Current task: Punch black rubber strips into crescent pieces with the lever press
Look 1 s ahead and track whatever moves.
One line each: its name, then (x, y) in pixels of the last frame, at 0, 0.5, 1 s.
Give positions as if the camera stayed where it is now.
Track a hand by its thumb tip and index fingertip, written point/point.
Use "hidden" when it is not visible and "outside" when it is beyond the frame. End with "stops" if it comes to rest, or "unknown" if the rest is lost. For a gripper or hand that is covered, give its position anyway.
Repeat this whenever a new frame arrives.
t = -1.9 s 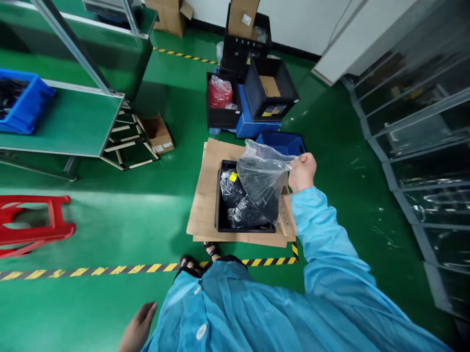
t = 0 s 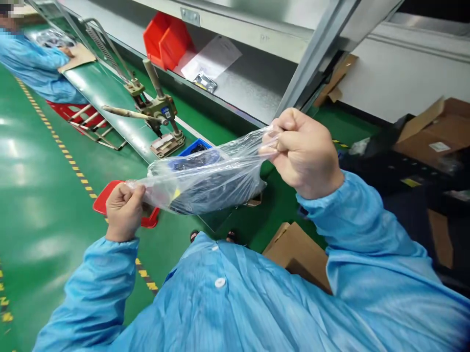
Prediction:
clear plastic bag partly filled with black pieces: (206, 181) (214, 165) (192, 164)
left hand: (143, 186)/(125, 202) (158, 128)/(148, 138) (213, 168)/(222, 164)
right hand: (263, 143)/(290, 131) (268, 150)/(288, 132) (195, 153)/(210, 149)

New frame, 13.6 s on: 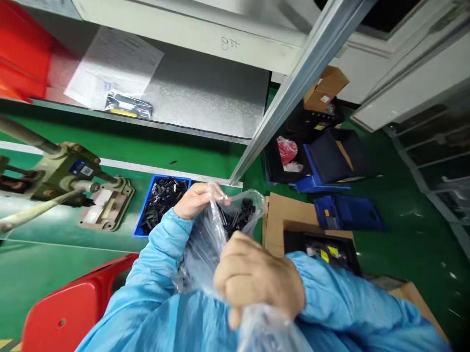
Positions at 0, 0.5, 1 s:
clear plastic bag partly filled with black pieces: (219, 240) (245, 259) (243, 234)
left hand: (213, 195)/(221, 201) (213, 198)/(218, 207) (197, 244)/(203, 250)

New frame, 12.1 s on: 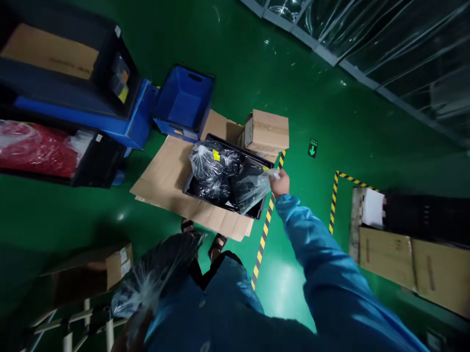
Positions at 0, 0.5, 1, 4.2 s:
clear plastic bag partly filled with black pieces: (252, 186) (234, 180) (234, 186) hidden
right hand: (269, 169)/(271, 171) (231, 172)/(235, 168) (246, 202)/(247, 191) unknown

